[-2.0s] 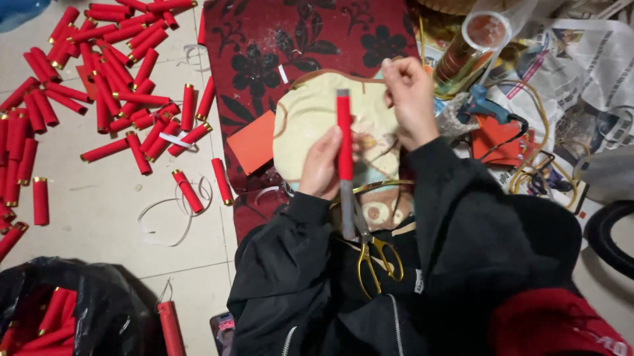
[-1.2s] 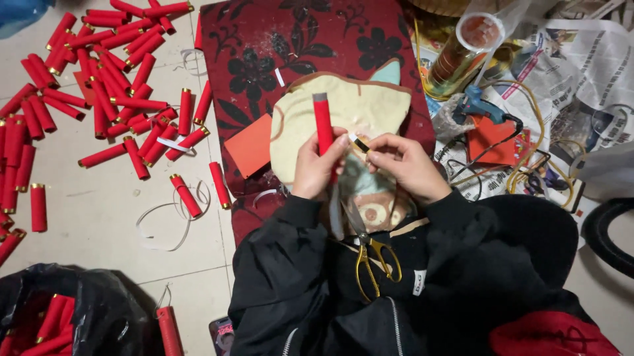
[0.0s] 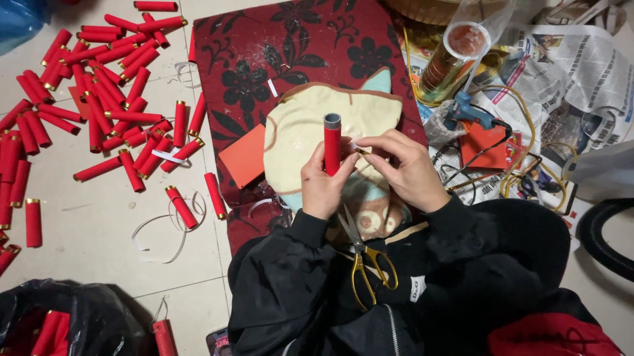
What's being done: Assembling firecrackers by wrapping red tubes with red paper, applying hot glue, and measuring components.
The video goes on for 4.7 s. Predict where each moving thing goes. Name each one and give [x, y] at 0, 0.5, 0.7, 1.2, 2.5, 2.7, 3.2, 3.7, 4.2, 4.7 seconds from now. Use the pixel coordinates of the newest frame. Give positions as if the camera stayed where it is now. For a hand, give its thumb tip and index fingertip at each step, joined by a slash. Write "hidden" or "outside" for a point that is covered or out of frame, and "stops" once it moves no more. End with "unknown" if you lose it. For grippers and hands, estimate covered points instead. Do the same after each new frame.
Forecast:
gold foil tape strip: [363, 151] [360, 157] [361, 164] [361, 162] [363, 157] [364, 157] [360, 154] [368, 154] [369, 152] [367, 138]
left hand: [355, 156]/[344, 138] [350, 155]/[350, 146] [355, 161]/[349, 136] [359, 161]/[345, 126] [358, 161]/[339, 129] [358, 158]/[341, 132] [356, 156]/[340, 133] [360, 154]/[344, 136] [355, 152]/[342, 134] [336, 141]/[336, 119]
right hand: [365, 157]/[355, 142] [364, 161]/[353, 140] [362, 168]/[345, 150] [365, 172]/[349, 151] [365, 159]/[360, 155] [367, 156]/[364, 155] [362, 155]/[350, 141] [363, 154]/[352, 144] [369, 154]/[366, 150] [379, 145]/[375, 142]

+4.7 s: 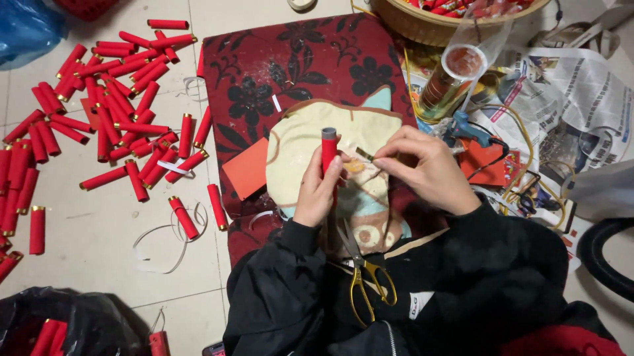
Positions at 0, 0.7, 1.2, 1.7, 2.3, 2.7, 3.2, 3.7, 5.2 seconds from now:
red paper tube on a grey rod: [330, 162] [335, 176] [337, 180] [333, 196] [339, 209] [344, 205] [347, 207] [350, 216] [351, 221]
gold foil tape strip: [366, 155] [351, 160] [348, 156] [357, 160] [356, 167] [359, 165] [357, 166] [360, 166] [398, 167]
gold-handled scissors: [362, 269] [362, 269] [362, 269] [362, 269] [362, 269] [362, 269] [362, 269] [362, 269] [388, 241]
left hand: [337, 157]/[337, 136] [353, 173]/[346, 138] [330, 157]/[346, 139] [324, 161]/[328, 155] [327, 167]/[344, 168] [334, 166]/[351, 163] [334, 165]/[352, 163] [337, 165]/[356, 160] [345, 166]/[351, 168]
right hand: [377, 162]/[374, 159] [356, 161]/[356, 159] [356, 160]/[349, 153] [376, 164]/[374, 157] [366, 169]/[366, 167] [364, 168]/[366, 166] [352, 171]/[358, 166] [361, 169]/[364, 166] [397, 267]/[384, 235]

